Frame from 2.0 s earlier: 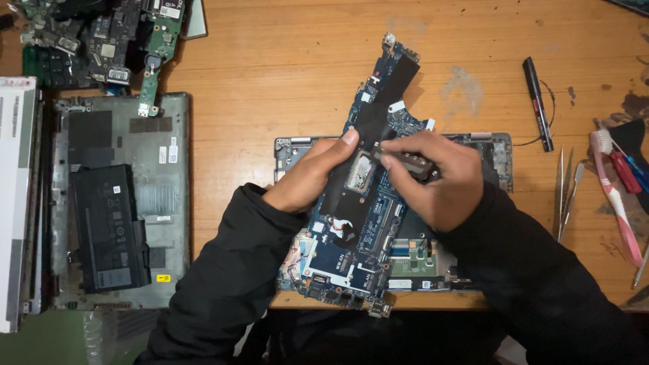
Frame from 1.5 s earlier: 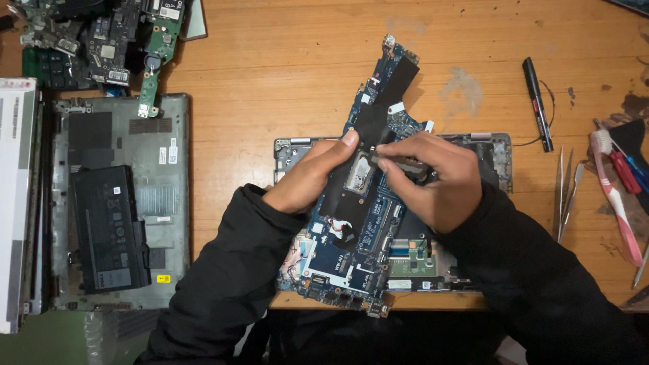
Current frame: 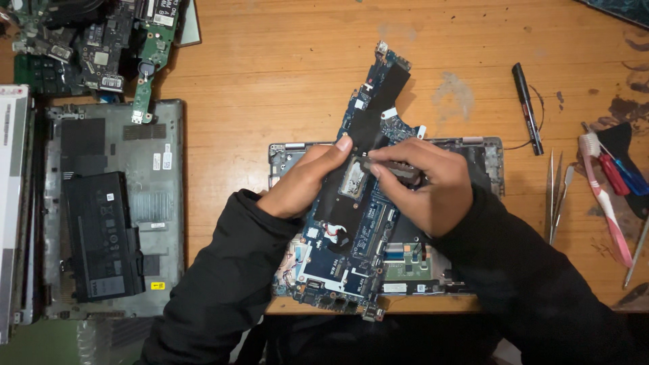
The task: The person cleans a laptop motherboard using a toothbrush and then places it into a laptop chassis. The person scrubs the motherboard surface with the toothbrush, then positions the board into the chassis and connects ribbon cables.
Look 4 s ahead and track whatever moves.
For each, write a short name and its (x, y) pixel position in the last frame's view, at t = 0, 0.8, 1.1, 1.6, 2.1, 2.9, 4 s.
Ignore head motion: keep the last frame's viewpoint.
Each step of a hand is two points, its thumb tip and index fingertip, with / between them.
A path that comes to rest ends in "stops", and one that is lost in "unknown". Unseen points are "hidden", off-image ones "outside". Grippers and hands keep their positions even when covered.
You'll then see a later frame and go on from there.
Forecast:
flat metal scraper blade: (393, 169) (393, 170) (397, 165) (396, 168) (392, 172) (493, 92) (546, 62)
right hand: (376, 174)/(375, 156) (377, 175)/(376, 156) (381, 170)/(381, 152) (379, 173)/(378, 154) (377, 177)/(373, 161) (508, 78)/(507, 73) (525, 50)/(554, 45)

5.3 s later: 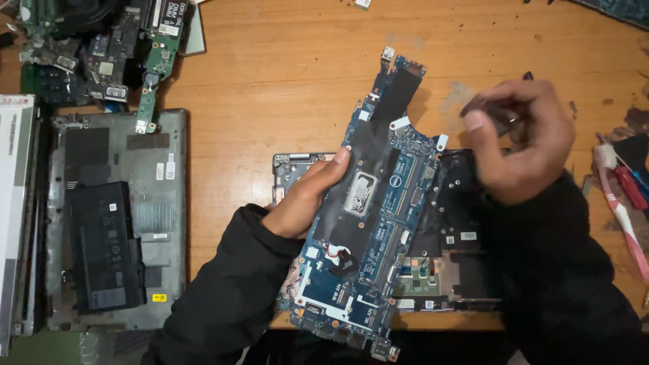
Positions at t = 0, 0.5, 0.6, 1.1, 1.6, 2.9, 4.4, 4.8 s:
blue laptop motherboard: (365, 207) (370, 199) (369, 198) (366, 195) (353, 173) (348, 169) stops
flat metal scraper blade: (493, 115) (448, 161) (450, 161) (450, 158) (435, 188) (401, 194) (601, 83) (615, 115)
pink and white toothbrush: (618, 206) (618, 206) (618, 206) (618, 206) (618, 206) (618, 206) hidden (630, 239)
left hand: (342, 151)/(376, 168) (342, 147)/(376, 168) (341, 147)/(375, 168) (337, 147)/(375, 163) (314, 131)/(354, 148) (306, 129)/(345, 137) (303, 126)/(342, 131) (308, 126)/(343, 117)
right hand: (477, 112)/(494, 103) (428, 162)/(433, 151) (429, 158)/(436, 144) (430, 157)/(438, 139) (419, 190)/(409, 173) (392, 209)/(376, 186) (602, 94)/(610, 76) outside

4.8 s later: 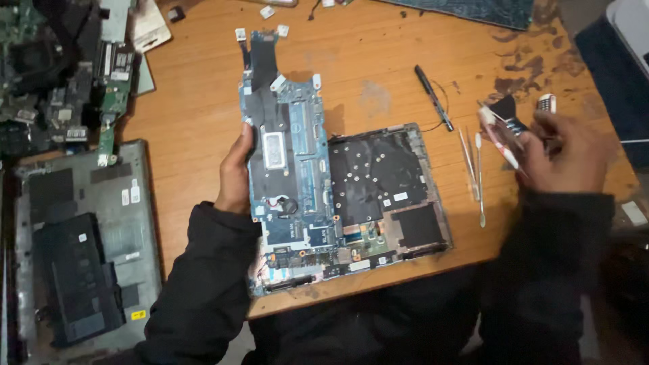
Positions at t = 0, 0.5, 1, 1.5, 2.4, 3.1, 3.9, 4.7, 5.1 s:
blue laptop motherboard: (287, 158) (284, 156) (282, 148) (290, 150) (311, 174) (305, 179) stops
flat metal scraper blade: (483, 77) (506, 103) (527, 127) stops
pink and white toothbrush: (510, 157) (527, 137) (367, 164) (372, 72) (389, 84) (344, 195) (352, 211) (357, 125) (369, 103)
left hand: (244, 127)/(273, 117) (238, 126)/(272, 118) (235, 121)/(269, 117) (248, 123)/(284, 131) (281, 142)/(312, 155) (289, 154)/(312, 167) (295, 179)/(313, 165) stops
right hand: (527, 138)/(537, 124) (522, 138)/(525, 136) (372, 155)/(361, 156) (382, 90)/(372, 85) (374, 106)/(376, 70) (329, 180)/(323, 172) (330, 219)/(332, 189) (368, 127)/(391, 116) (385, 102)/(412, 99)

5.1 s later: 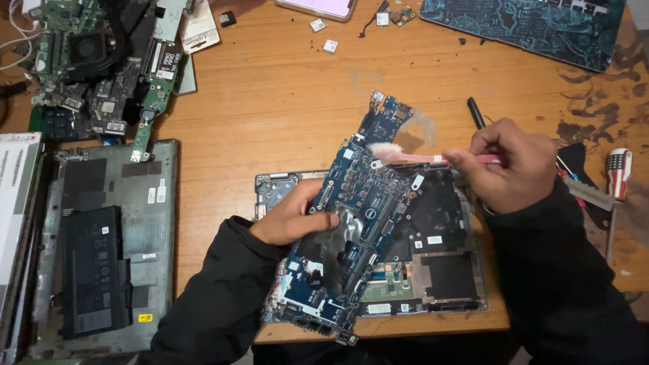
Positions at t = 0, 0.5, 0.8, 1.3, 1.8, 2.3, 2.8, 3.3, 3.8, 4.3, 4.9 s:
pink and white toothbrush: (441, 159) (445, 160) (429, 181) (449, 151) (404, 207) (382, 197) (413, 184) (391, 205) (487, 116) (491, 108) (424, 200)
right hand: (449, 153)/(480, 154) (451, 151)/(466, 148) (435, 174)/(450, 167) (455, 142)/(458, 145) (376, 194)/(385, 169) (374, 181)/(380, 171) (400, 177)/(392, 168) (382, 182)/(383, 178) (453, 126)/(442, 136) (462, 114)/(452, 110) (428, 196)/(432, 194)

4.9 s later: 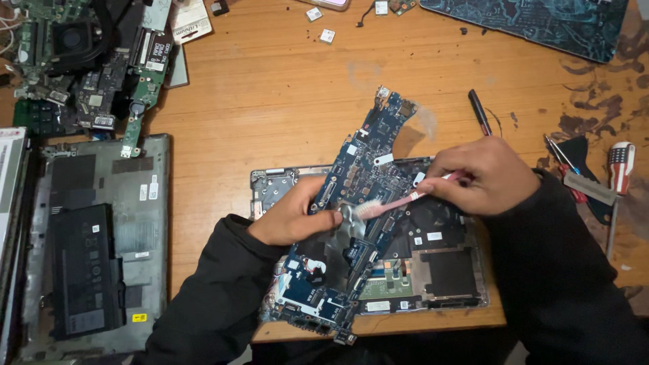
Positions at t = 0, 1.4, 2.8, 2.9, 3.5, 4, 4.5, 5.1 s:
pink and white toothbrush: (422, 193) (414, 169) (462, 137) (457, 138) (398, 195) (431, 183) (436, 185) (433, 191)
right hand: (425, 188)/(429, 186) (421, 161)/(426, 159) (391, 190)/(426, 180) (401, 184)/(436, 177) (404, 227)/(387, 194) (441, 194)/(432, 183) (442, 188)/(432, 176) (437, 192)/(425, 183)

